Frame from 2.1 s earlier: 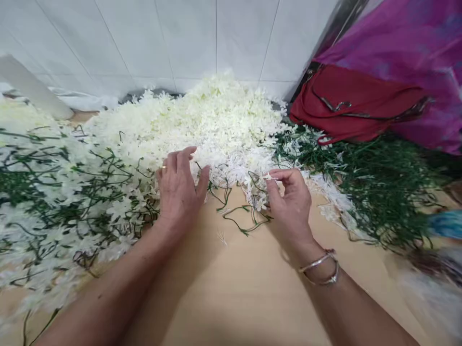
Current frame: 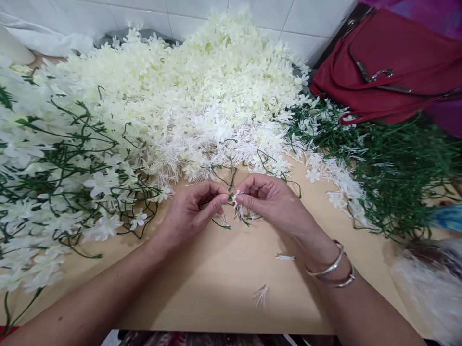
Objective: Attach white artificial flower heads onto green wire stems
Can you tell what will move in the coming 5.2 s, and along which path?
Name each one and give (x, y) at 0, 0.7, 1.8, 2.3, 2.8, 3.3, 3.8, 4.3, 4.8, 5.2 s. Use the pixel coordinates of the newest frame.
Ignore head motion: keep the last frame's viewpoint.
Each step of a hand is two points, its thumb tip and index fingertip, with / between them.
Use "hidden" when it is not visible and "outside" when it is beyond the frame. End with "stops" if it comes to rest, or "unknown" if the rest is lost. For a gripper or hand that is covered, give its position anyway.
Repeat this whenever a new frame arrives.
forked green wire stem: (219, 211) (218, 211) (210, 198) (205, 194) (206, 195) (213, 214) (218, 215) (220, 229) (213, 224) (213, 224)
white artificial flower head: (236, 198) (234, 197) (209, 173) (208, 170) (215, 171) (224, 191) (232, 196) (241, 210) stops
left hand: (229, 197)/(228, 201) (229, 194)/(228, 200) (203, 174)/(203, 176) (200, 172)/(202, 173) (208, 175)/(211, 177) (219, 192)/(220, 195) (223, 196)/(226, 197) (225, 199)/(232, 197) (216, 188)/(223, 178) (217, 189)/(226, 179)
right hand: (230, 198)/(238, 198) (229, 195)/(236, 196) (247, 235)/(236, 222) (236, 225)/(218, 199) (219, 178)/(220, 163) (220, 190)/(231, 192) (273, 157)/(271, 158) (283, 151)/(282, 157) (257, 165)/(256, 163) (256, 165)/(252, 158)

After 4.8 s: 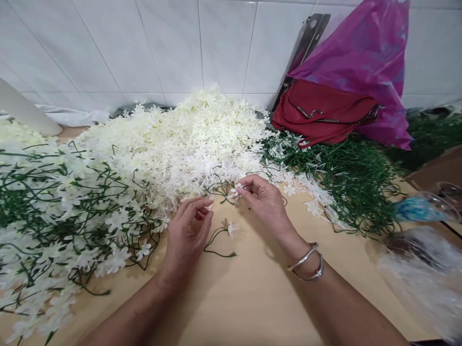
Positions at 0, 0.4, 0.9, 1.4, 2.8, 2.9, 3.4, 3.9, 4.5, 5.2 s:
forked green wire stem: (211, 246) (211, 246) (211, 246) (211, 246) (211, 246) (211, 246) (211, 246) (211, 246) (211, 246) (239, 255)
white artificial flower head: hidden hidden (213, 211) (204, 203) (205, 200) (206, 200) (208, 201) (210, 200) (217, 200) (236, 186)
left hand: (208, 211)/(213, 202) (209, 212)/(214, 203) (214, 212)/(217, 207) (201, 201)/(204, 204) (206, 200)/(201, 206) (206, 201)/(202, 206) (209, 203)/(208, 208) (210, 204)/(207, 207) (212, 211)/(211, 206) (242, 261)/(240, 259)
right hand: (238, 189)/(238, 187) (238, 188)/(234, 184) (218, 208)/(215, 211) (231, 168)/(227, 173) (228, 183)/(232, 186) (222, 189)/(228, 188) (216, 202)/(215, 209) (213, 204)/(215, 210) (218, 199)/(220, 201) (234, 181)/(244, 182)

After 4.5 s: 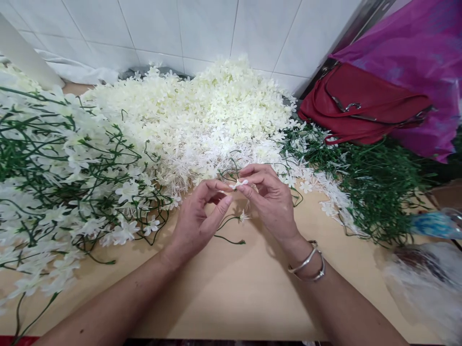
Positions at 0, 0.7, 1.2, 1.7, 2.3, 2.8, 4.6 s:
forked green wire stem: (220, 232) (247, 242) (231, 206) (225, 212) (222, 216) (221, 214) hidden
white artificial flower head: (238, 185) (258, 172) (248, 181) (237, 191) (232, 192) (227, 191) hidden
left hand: (231, 195)/(230, 190) (252, 249)/(248, 246) (231, 193)/(229, 203) (231, 192)/(229, 199) (230, 192)/(225, 201) (227, 188)/(223, 197) (172, 176)/(131, 113)
right hand: (237, 183)/(241, 186) (258, 166)/(267, 170) (248, 177)/(247, 180) (234, 190)/(235, 192) (229, 190)/(234, 195) (224, 189)/(231, 194) (248, 176)/(246, 177)

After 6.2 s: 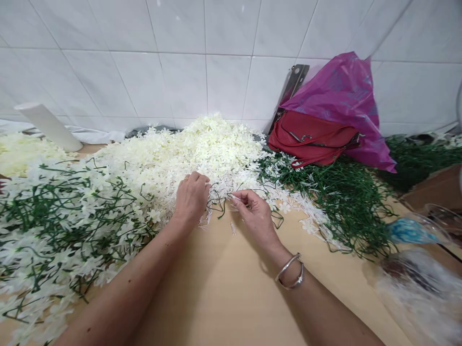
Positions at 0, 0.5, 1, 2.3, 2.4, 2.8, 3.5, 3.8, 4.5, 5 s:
forked green wire stem: (217, 201) (217, 201) (217, 201) (217, 201) (217, 201) (217, 201) (217, 201) (217, 201) (213, 199) (205, 214)
white artificial flower head: hidden (212, 197) (217, 205) (220, 207) (219, 208) (221, 206) (234, 197) (246, 194) (245, 194) (227, 202)
left hand: (207, 181)/(210, 182) (211, 195)/(209, 196) (218, 207)/(217, 202) (219, 215)/(218, 205) (217, 215)/(216, 208) (213, 212)/(216, 210) (209, 207)/(207, 197) (212, 211)/(218, 207) (217, 183)/(216, 183) (217, 203)/(214, 199)
right hand: (233, 198)/(231, 196) (227, 202)/(227, 202) (226, 208)/(221, 212) (222, 207)/(221, 202) (221, 207)/(221, 205) (220, 207)/(220, 195) (235, 195)/(236, 198) (246, 190)/(250, 191) (246, 190)/(249, 193) (226, 200)/(230, 200)

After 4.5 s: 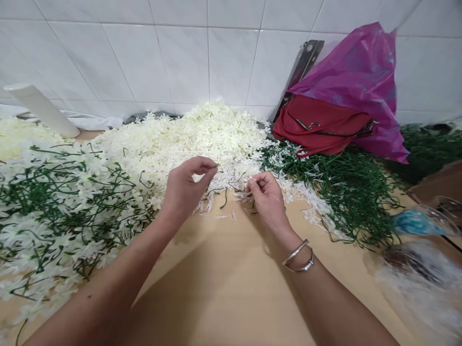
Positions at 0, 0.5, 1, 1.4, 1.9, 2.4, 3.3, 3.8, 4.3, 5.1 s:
forked green wire stem: (214, 187) (204, 202) (207, 219) (208, 218) (205, 218) (206, 221) (208, 218) (207, 247) (208, 234) (208, 234)
white artificial flower head: (247, 184) (229, 191) (232, 194) (227, 202) (226, 205) (224, 206) (222, 205) (232, 244) stops
left hand: (218, 171)/(218, 171) (219, 191)/(215, 188) (224, 202)/(220, 208) (221, 201)/(220, 207) (220, 201)/(218, 206) (223, 204)/(223, 211) (223, 204)/(221, 209) (229, 236)/(231, 242) (216, 192)/(221, 191) (213, 164)/(215, 166)
right hand: (248, 179)/(252, 182) (228, 189)/(232, 189) (227, 193)/(231, 193) (222, 202)/(228, 203) (224, 204)/(228, 205) (220, 206)/(226, 207) (218, 204)/(224, 205) (238, 208)/(232, 207) (246, 185)/(243, 186) (252, 179)/(250, 181)

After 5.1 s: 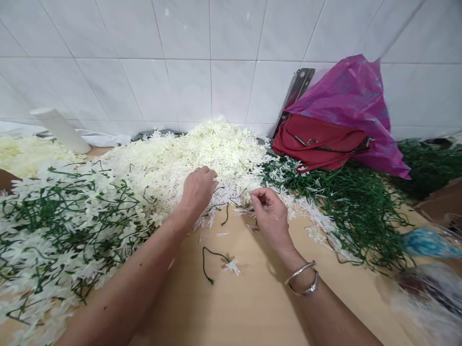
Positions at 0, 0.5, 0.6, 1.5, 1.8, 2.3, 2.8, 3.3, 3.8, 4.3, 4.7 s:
forked green wire stem: (207, 255) (207, 255) (207, 255) (207, 255) (207, 255) (207, 255) (207, 255) (209, 263) (212, 252) (198, 263) (195, 261)
white artificial flower head: (232, 266) (232, 266) (232, 266) (232, 266) (232, 266) (232, 266) (232, 266) (232, 266) (230, 238) (230, 275) (230, 261)
white artificial flower head: hidden (221, 188) (222, 193) (226, 208) (228, 209) (229, 206) (231, 207) (237, 202) (230, 210) (215, 233) (214, 237)
left hand: (215, 179)/(217, 180) (223, 181)/(219, 186) (222, 185)/(219, 189) (225, 205)/(224, 207) (227, 206)/(227, 209) (229, 206)/(228, 210) (229, 207)/(228, 213) (213, 269)/(223, 267) (212, 244)/(215, 248) (212, 243)/(210, 242) (209, 242)/(209, 243)
right hand: (254, 195)/(251, 197) (244, 196)/(245, 199) (243, 196)/(245, 200) (231, 206)/(230, 209) (236, 206)/(233, 210) (234, 207)/(235, 212) (230, 208)/(234, 196) (237, 200)/(246, 203) (227, 211)/(232, 211) (212, 232)/(219, 235) (210, 237)/(218, 237)

